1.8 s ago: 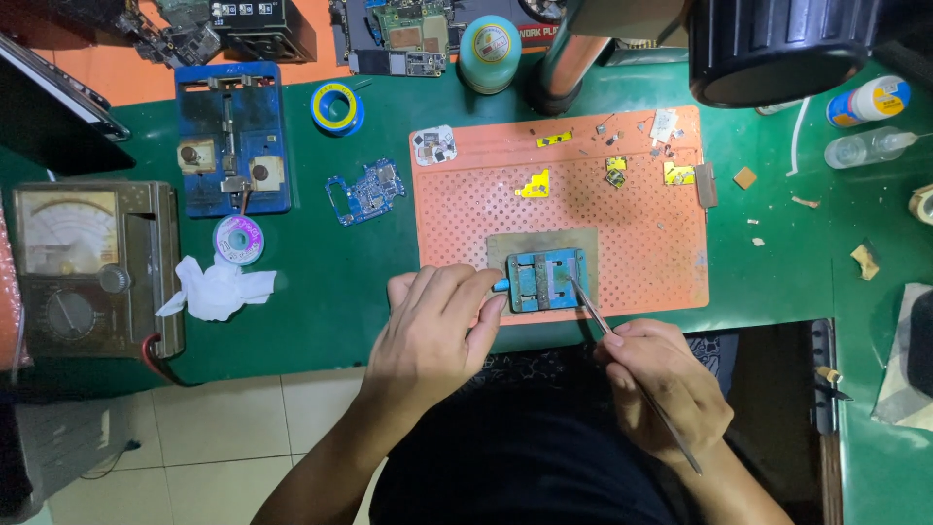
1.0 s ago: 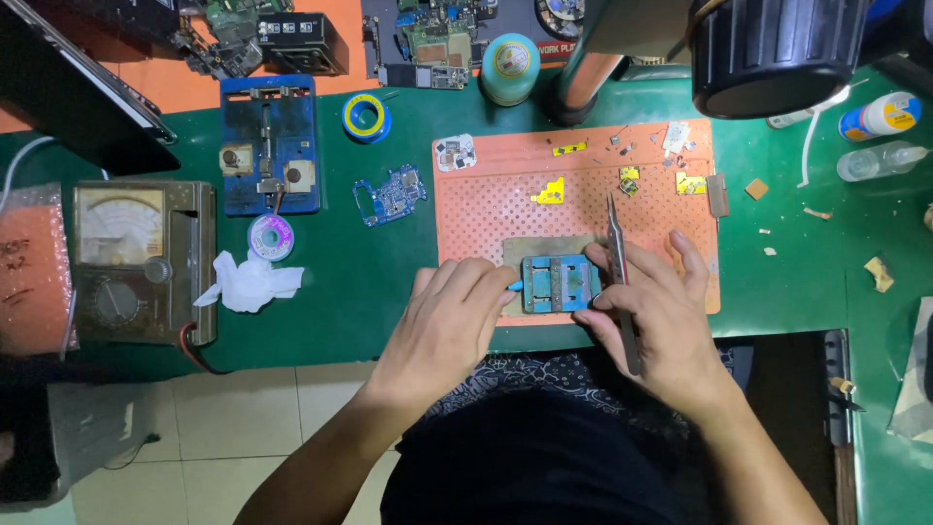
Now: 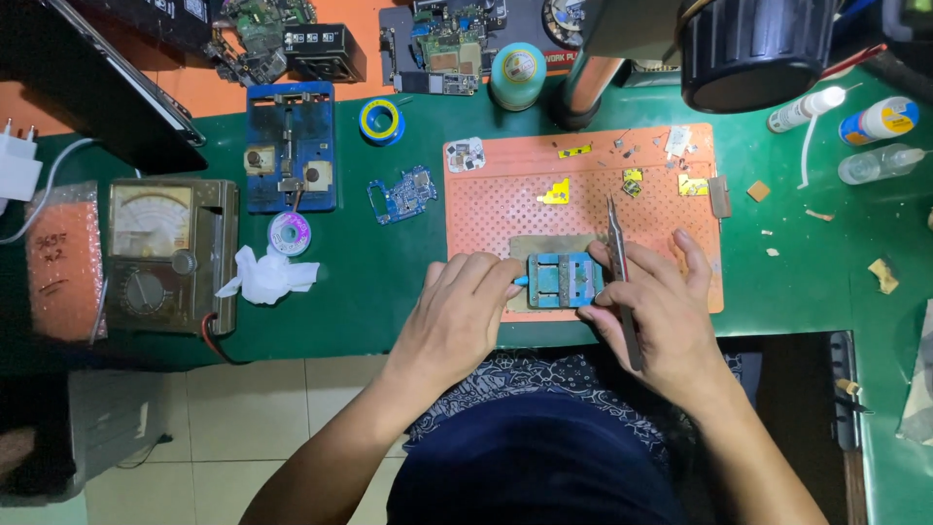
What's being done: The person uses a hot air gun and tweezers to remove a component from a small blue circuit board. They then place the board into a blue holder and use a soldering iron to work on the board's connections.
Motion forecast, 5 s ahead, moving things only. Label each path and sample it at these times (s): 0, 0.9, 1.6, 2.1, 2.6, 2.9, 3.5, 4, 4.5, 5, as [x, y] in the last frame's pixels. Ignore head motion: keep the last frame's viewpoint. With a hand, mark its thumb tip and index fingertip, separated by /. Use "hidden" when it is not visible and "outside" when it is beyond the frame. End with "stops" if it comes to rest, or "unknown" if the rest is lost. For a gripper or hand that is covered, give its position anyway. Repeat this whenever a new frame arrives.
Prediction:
metal tweezers with red inner sides: [622, 281] [616, 280] [612, 273] [611, 274] [610, 278] [620, 276] [687, 343] [861, 273] [824, 263] [824, 263]
small white needle-tip bottle: [805, 109] [805, 109] [805, 109] [805, 109] [805, 109] [805, 109] [805, 109] [805, 109] [816, 111] [739, 307]
left hand: [514, 291]/[519, 279] [511, 302]/[514, 283] [510, 289]/[511, 280] [503, 286]/[508, 279] [505, 293]/[510, 284] [513, 297]/[514, 274] [512, 288]/[514, 279] [534, 325]/[519, 251] [545, 328]/[529, 262] [546, 323]/[528, 259]
right hand: [583, 311]/[601, 308] [581, 309]/[595, 307] [576, 307]/[597, 304] [576, 307]/[595, 304] [575, 309]/[592, 306] [587, 317]/[597, 283] [689, 366]/[686, 351] [761, 276]/[838, 248] [806, 109]/[835, 121] [738, 327]/[737, 288]

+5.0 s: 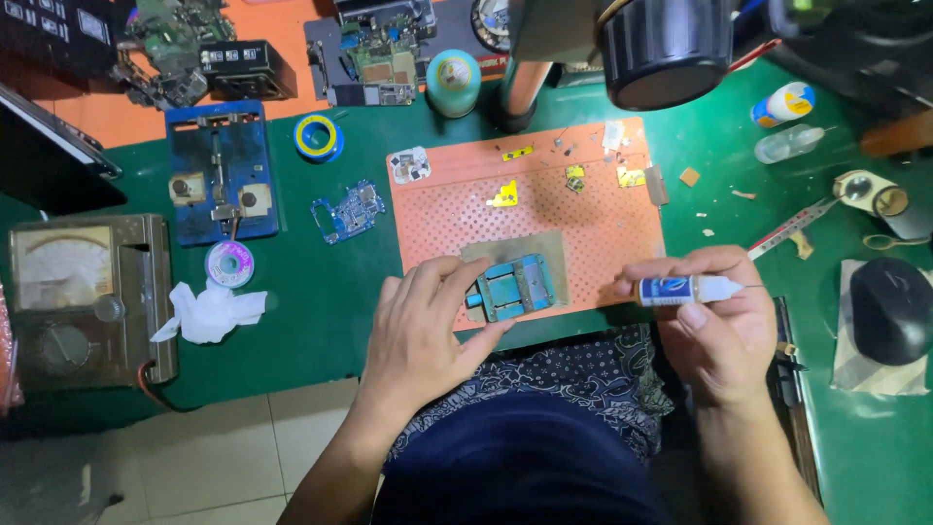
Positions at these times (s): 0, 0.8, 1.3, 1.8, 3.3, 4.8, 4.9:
metal tweezers with red inner sides: [787, 232] [787, 232] [787, 232] [787, 232] [760, 245] [711, 328] [712, 328]
small white needle-tip bottle: [685, 290] [591, 317] [588, 316] [590, 318] [711, 97] stops
right hand: [686, 310]/[681, 273] [583, 326]/[596, 305] [581, 322]/[593, 306] [583, 321]/[593, 307] [788, 241]/[773, 226] [702, 316]/[697, 304] [702, 317]/[698, 305]

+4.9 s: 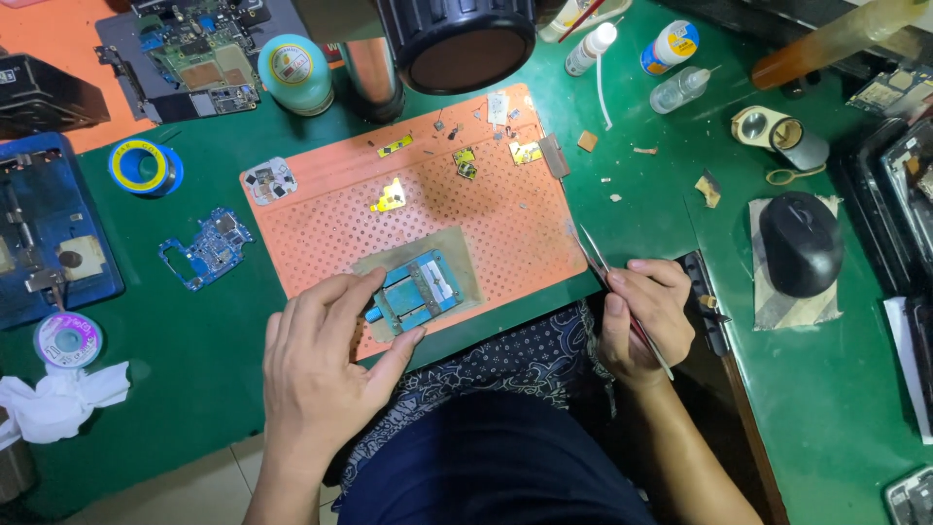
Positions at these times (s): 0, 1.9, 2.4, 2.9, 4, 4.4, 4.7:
metal tweezers with red inner sides: [628, 305] [327, 307] [253, 391] [292, 358] [328, 335] stops
left hand: [418, 332]/[378, 275] [338, 284]/[356, 301] [321, 362]/[312, 333] [367, 335]/[351, 311] [375, 303]/[370, 289] [365, 306]/[370, 291] [362, 306]/[367, 293]

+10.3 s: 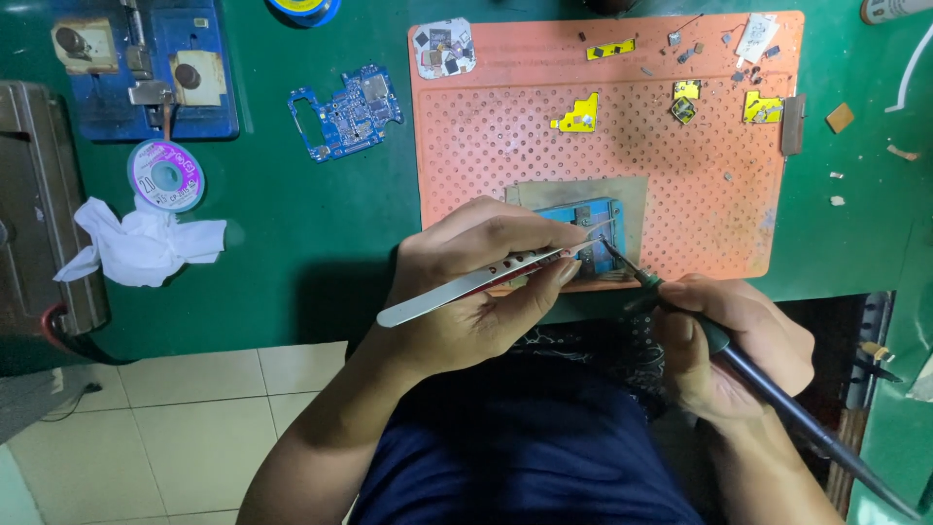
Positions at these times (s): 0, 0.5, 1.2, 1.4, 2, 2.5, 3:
metal tweezers with red inner sides: [493, 274] [491, 275] [490, 275] [490, 275] [495, 280] [515, 291] [543, 253]
soldering iron with black and green handle: [733, 356] [734, 353] [732, 353] [733, 353] [678, 383] [691, 391] [712, 393]
left hand: [567, 261]/[573, 241] [566, 261]/[575, 239] [566, 260]/[573, 239] [566, 261]/[574, 239] [564, 256]/[560, 238] [568, 255]/[581, 244] [585, 297]/[580, 213]
right hand: [684, 316]/[678, 295] [687, 316]/[679, 294] [685, 314]/[677, 292] [685, 314]/[678, 293] [631, 345]/[647, 310] [631, 338]/[648, 311] [660, 351]/[675, 315]

